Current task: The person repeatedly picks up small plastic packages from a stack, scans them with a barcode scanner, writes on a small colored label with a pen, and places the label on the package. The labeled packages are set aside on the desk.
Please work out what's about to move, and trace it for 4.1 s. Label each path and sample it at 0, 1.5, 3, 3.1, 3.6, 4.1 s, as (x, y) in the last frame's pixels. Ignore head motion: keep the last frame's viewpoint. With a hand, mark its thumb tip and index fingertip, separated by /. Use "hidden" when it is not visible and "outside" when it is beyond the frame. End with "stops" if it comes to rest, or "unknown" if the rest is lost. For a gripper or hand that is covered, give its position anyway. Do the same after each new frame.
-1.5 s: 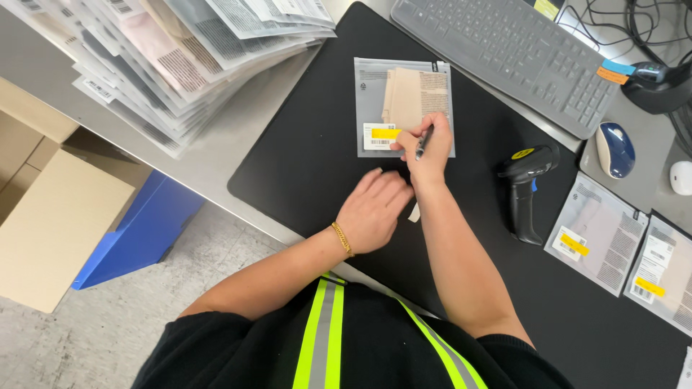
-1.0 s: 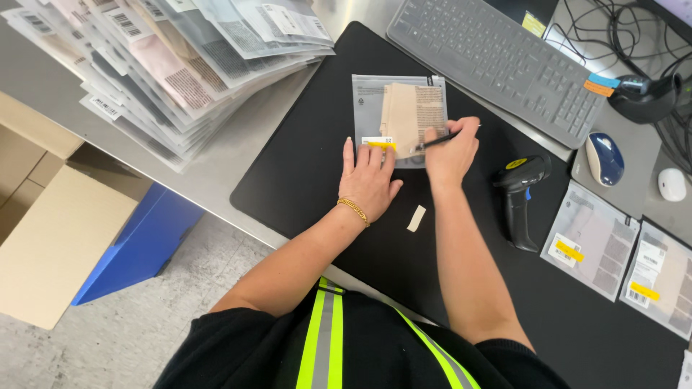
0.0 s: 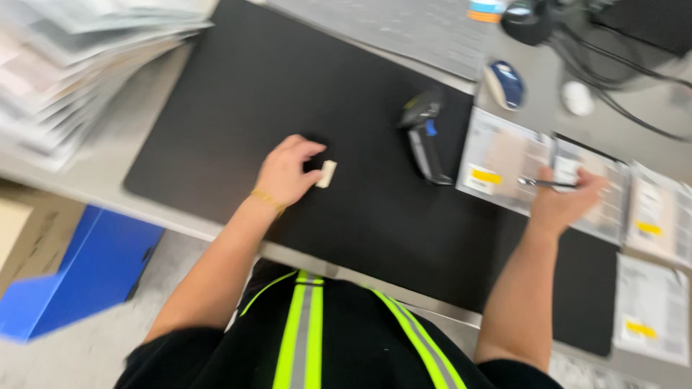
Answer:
clear package with beige garment: (506, 162) hidden hidden hidden (525, 198) (525, 198)
black pen: (549, 184) hidden hidden hidden (360, 179) (404, 173)
clear package with dark garment and two white labels: hidden hidden (330, 185) (333, 186) (344, 189) (378, 129)
clear package with dark garment and one white label: hidden hidden (246, 189) (247, 203) (259, 187) (241, 163)
left hand: (320, 176)/(319, 153) (198, 202)/(196, 201) (304, 235)/(291, 220) (283, 224)/(260, 197) (229, 162)/(210, 155) (198, 150)/(185, 135)
right hand: (538, 176)/(570, 177) (376, 167)/(390, 175) unknown

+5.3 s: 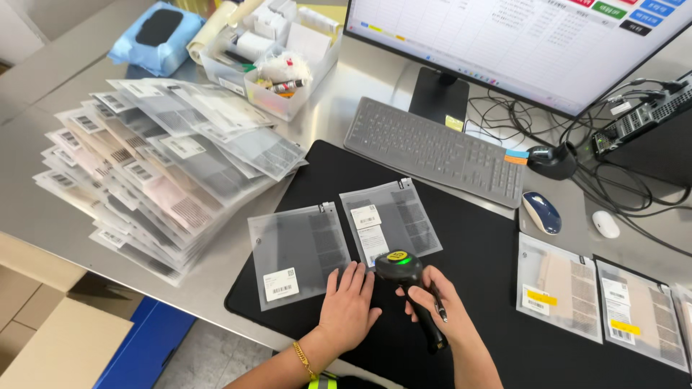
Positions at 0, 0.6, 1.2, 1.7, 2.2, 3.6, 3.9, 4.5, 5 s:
black pen: (438, 303) (469, 263) (435, 318) (430, 276) (428, 270) (419, 269) (418, 272) (466, 291) (457, 313)
black barcode scanner: (416, 294) (483, 245) (493, 251) stops
orange sticky label pad: hidden hidden hidden hidden hidden hidden hidden (418, 280) (414, 304)
left hand: (379, 314)/(368, 274) (379, 313)/(368, 275) (404, 326)/(403, 300) (381, 306)/(378, 271) (386, 308)/(384, 270) (255, 88)/(253, 91) (260, 81)/(254, 79) (417, 274)/(431, 265) (412, 314)/(410, 304)
right hand: (413, 287)/(428, 290) (467, 256)/(494, 256) (415, 278)/(406, 287) (395, 262)/(399, 263) (399, 252)/(399, 253) (414, 263)/(405, 276) (413, 256)/(405, 268) (430, 275)/(448, 273) (423, 300)/(441, 299)

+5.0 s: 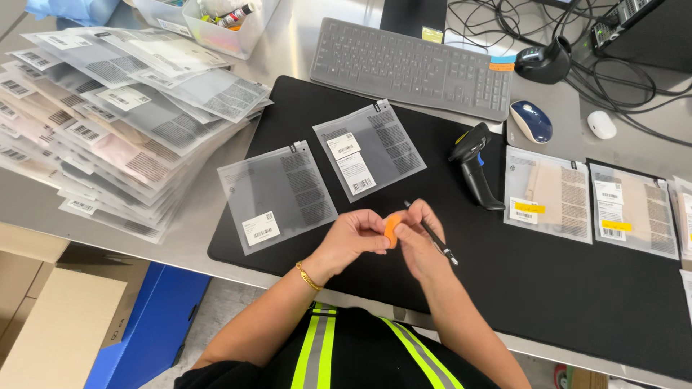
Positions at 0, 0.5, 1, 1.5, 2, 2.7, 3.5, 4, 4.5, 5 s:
black pen: (431, 233) (413, 232) (417, 225) (427, 232) (415, 224) (461, 248) (437, 233) (438, 231) (442, 232) (437, 228)
left hand: (388, 239)/(386, 229) (385, 234)/(383, 220) (394, 240)/(402, 210) (389, 236)/(395, 225) (388, 256)/(395, 239) (384, 259)/(394, 237) (383, 258)/(391, 238) (381, 259)/(391, 237) stops
right hand: (397, 224)/(416, 221) (394, 227)/(410, 222) (417, 217)/(422, 218) (419, 216)/(429, 225) (403, 217)/(421, 217) (444, 217)/(427, 222) (401, 227)/(404, 233) (402, 226)/(405, 231) (417, 210)/(415, 213) (403, 223)/(407, 221)

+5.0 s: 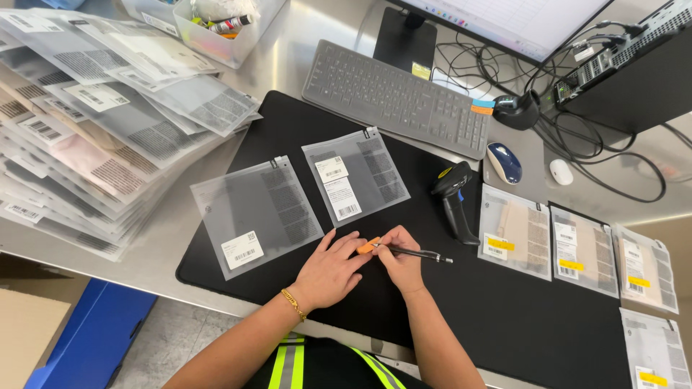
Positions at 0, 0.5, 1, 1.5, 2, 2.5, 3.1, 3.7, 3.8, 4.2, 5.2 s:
black pen: (413, 253) (418, 256) (417, 257) (419, 255) (424, 255) (413, 274) (397, 266) (365, 195) (374, 190) (385, 172) (585, 276)
clear package with dark garment and two white labels: (355, 176) (355, 176) (355, 176) (355, 176) (355, 176) (355, 176) (355, 176) (355, 176) (355, 176) (354, 171) (537, 239)
clear package with dark garment and one white label: (257, 216) (257, 216) (257, 216) (257, 216) (257, 216) (257, 216) (257, 216) (257, 216) (257, 216) (257, 216) (307, 196)
orange sticky label: hidden hidden hidden hidden hidden (371, 247) (370, 246) (342, 198) (344, 198) (350, 200) (519, 254)
left hand: (357, 279)/(369, 256) (359, 278)/(370, 255) (360, 278)/(372, 256) (361, 279)/(373, 256) (361, 279)/(372, 257) (360, 281)/(371, 257) (362, 282)/(371, 257) (357, 237)/(347, 207) (359, 233)/(347, 201) (362, 231)/(349, 200) (310, 246)/(316, 212)
right hand: (380, 246)/(384, 245) (381, 245)/(388, 251) (382, 247)/(387, 252) (383, 246)/(390, 251) (388, 244)/(395, 249) (404, 242)/(394, 238) (383, 243)/(392, 247) (358, 191)/(371, 187) (364, 185)/(379, 181) (375, 173)/(399, 165) (566, 262)/(590, 269)

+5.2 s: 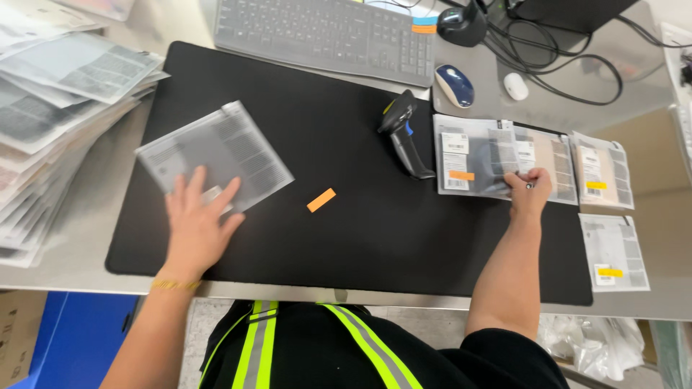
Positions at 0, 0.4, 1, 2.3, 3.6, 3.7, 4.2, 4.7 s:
black pen: (526, 182) (367, 164) (316, 207) (355, 193) (354, 194) (352, 193) (354, 197) (356, 192)
black barcode scanner: (402, 133) (366, 127) (271, 205) (381, 135) stops
clear package with dark garment and two white labels: (476, 157) (452, 157) stops
clear package with dark garment and one white label: (214, 168) (202, 157) (223, 144) stops
orange sticky label: (462, 175) (443, 176) stops
left hand: (241, 219)/(236, 182) (232, 223)/(215, 189) (247, 251)/(240, 225) (296, 247)/(303, 212) stops
right hand: (508, 173)/(529, 174) (359, 163)/(382, 141) (284, 212)/(293, 203) (315, 191)/(312, 195) (316, 196)/(321, 199) (317, 195)/(322, 198) (324, 179)/(326, 181) (316, 195)/(321, 196)

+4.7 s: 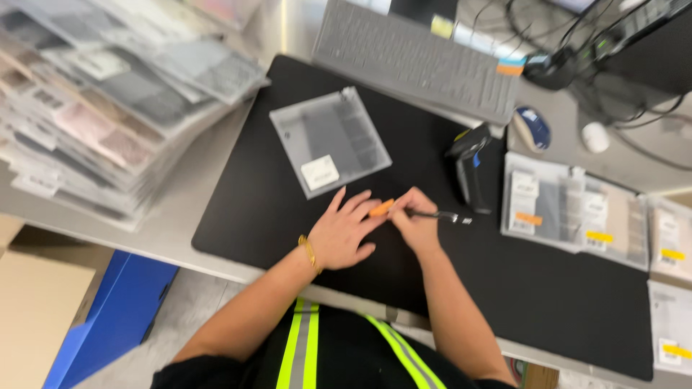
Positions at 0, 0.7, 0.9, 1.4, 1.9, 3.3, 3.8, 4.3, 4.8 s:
black pen: (432, 215) (430, 219) (431, 218) (431, 219) (435, 219) (340, 172) (382, 150) (572, 333) (531, 270)
clear package with dark garment and one white label: (330, 142) (330, 142) (330, 142) (330, 142) (330, 142) (330, 142) (344, 128) (530, 284) (521, 279)
orange sticky label: hidden hidden hidden (382, 211) (382, 211) (316, 173) (332, 170) (500, 304) (504, 306)
left hand: (370, 251)/(384, 218) (371, 251)/(385, 216) (371, 251)/(385, 217) (370, 251)/(384, 218) (370, 251)/(384, 219) (342, 212)/(318, 173) (349, 209)/(325, 165) (342, 205)/(324, 159) (295, 122)/(286, 80)
right hand: (393, 209)/(397, 211) (393, 210)/(398, 215) (393, 210)/(398, 214) (395, 209)/(401, 214) (399, 207)/(405, 212) (333, 162)/(345, 156) (367, 139)/(389, 131) (540, 301)/(563, 310) (524, 250)/(555, 254)

